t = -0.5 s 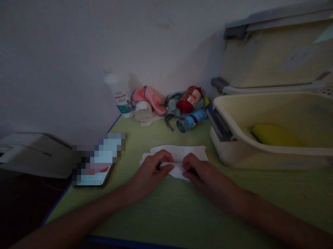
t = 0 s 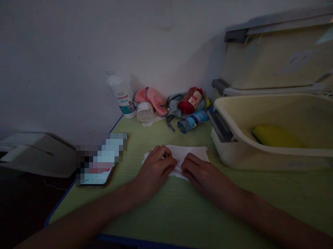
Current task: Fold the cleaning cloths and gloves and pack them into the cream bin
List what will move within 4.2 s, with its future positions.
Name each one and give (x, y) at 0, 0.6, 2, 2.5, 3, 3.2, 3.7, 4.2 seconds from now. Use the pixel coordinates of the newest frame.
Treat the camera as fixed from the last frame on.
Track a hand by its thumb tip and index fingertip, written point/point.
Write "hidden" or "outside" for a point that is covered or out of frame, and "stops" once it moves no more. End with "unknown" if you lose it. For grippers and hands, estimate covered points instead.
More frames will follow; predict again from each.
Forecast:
white gloves: (178, 158) (181, 160) (186, 173) (182, 166) (182, 163) (183, 165) (183, 158) (184, 160)
left hand: (172, 163)/(175, 166) (175, 170)/(176, 169) (176, 181)/(173, 188) (174, 163)/(172, 158) (171, 162)/(171, 148) (173, 161)/(180, 161) (182, 181)/(186, 159) (176, 180)/(187, 159)
right hand: (186, 171)/(183, 174) (203, 172)/(194, 173) (195, 169)/(190, 153) (193, 161)/(191, 140) (194, 158)/(187, 145) (195, 157)/(186, 152) (196, 174)/(185, 162) (199, 174)/(185, 160)

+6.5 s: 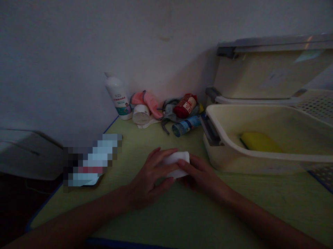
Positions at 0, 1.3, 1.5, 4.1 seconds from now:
white gloves: (177, 163) (172, 159) (173, 159) (257, 151)
left hand: (172, 178)/(182, 163) (166, 151)/(162, 154) (166, 152)/(160, 154) (250, 154)/(249, 152)

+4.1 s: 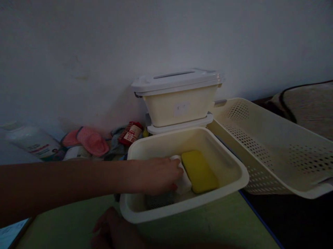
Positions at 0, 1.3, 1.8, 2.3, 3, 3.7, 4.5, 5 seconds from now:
white gloves: (183, 177) (185, 177) (184, 180) (176, 171) stops
left hand: (175, 184)/(176, 179) (183, 190)/(179, 178) (179, 192)/(176, 180) (176, 171)/(177, 166) (96, 175)/(97, 178) (98, 174)/(100, 176) (90, 172)/(92, 174) (109, 158)/(107, 154)

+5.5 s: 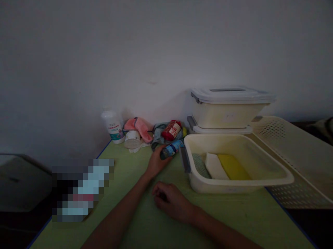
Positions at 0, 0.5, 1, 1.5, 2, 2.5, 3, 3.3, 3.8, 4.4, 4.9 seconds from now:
blue dish soap bottle: (172, 149) (165, 148) (152, 147) (149, 152) (173, 174) (222, 172) (241, 164) (232, 150) (220, 163) (218, 170) (218, 169)
left hand: (170, 157)/(167, 146) (150, 145)/(152, 147) (132, 145)/(136, 148) (131, 140)/(140, 147) (155, 144)/(164, 149) (191, 182)/(184, 159) (216, 175)/(208, 150) (208, 161)/(204, 142) (209, 175)/(203, 162) (204, 182)/(201, 167) (203, 181)/(201, 171)
right hand: (159, 201)/(155, 199) (158, 199)/(154, 199) (158, 199)/(153, 197) (163, 188)/(160, 179) (190, 190)/(188, 186) (255, 152)/(251, 165) (275, 143)/(274, 159) (254, 137)/(259, 145) (241, 165)/(233, 159) (242, 172)/(231, 165) (232, 177)/(238, 166)

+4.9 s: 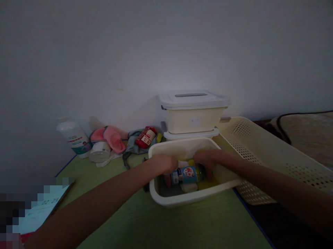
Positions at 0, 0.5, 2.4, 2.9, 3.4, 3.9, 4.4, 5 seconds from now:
white lid with gray handle: (192, 96) (192, 96) (193, 87) (203, 84) (198, 143) (191, 156) (190, 160) (190, 162)

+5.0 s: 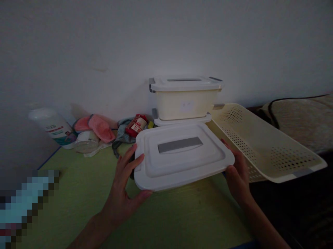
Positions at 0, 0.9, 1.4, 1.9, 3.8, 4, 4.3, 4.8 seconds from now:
cream lidded bin with label: (185, 102) (185, 102) (185, 102) (185, 102) (185, 102) (185, 102) (188, 87) outside
cream lidded bin with label: (183, 121) (183, 121) (183, 121) (183, 121) (183, 121) (182, 121) (182, 116) (190, 101)
left hand: (151, 186)/(144, 155) (142, 165)/(129, 147) (143, 166)/(131, 149) (141, 165)/(130, 149) (153, 118)/(153, 121) (159, 117)/(159, 119) (158, 107)/(159, 106) (142, 71)/(142, 72)
right hand: (227, 164)/(224, 149) (228, 148)/(225, 142) (220, 150)/(228, 138) unknown

